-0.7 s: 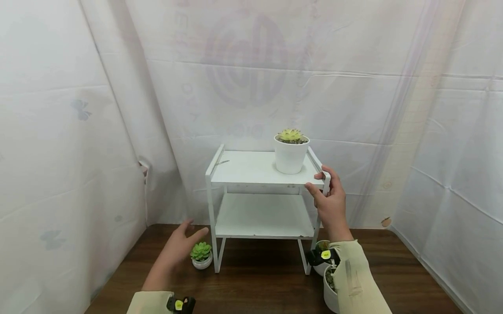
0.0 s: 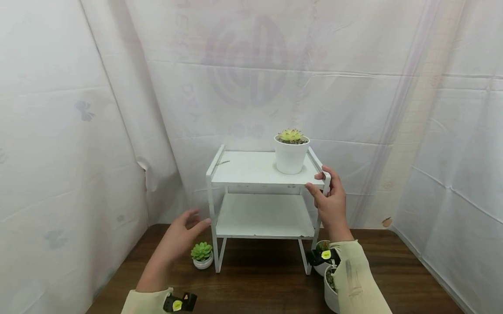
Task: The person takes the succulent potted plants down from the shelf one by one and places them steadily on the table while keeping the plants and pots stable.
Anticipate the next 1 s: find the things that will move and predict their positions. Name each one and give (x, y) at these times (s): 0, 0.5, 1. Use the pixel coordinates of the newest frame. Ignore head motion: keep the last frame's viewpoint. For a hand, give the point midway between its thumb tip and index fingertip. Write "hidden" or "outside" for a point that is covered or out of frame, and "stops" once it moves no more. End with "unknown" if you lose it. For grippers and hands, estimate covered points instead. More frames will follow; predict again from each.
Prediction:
left hand: (199, 215) (205, 209) (217, 199)

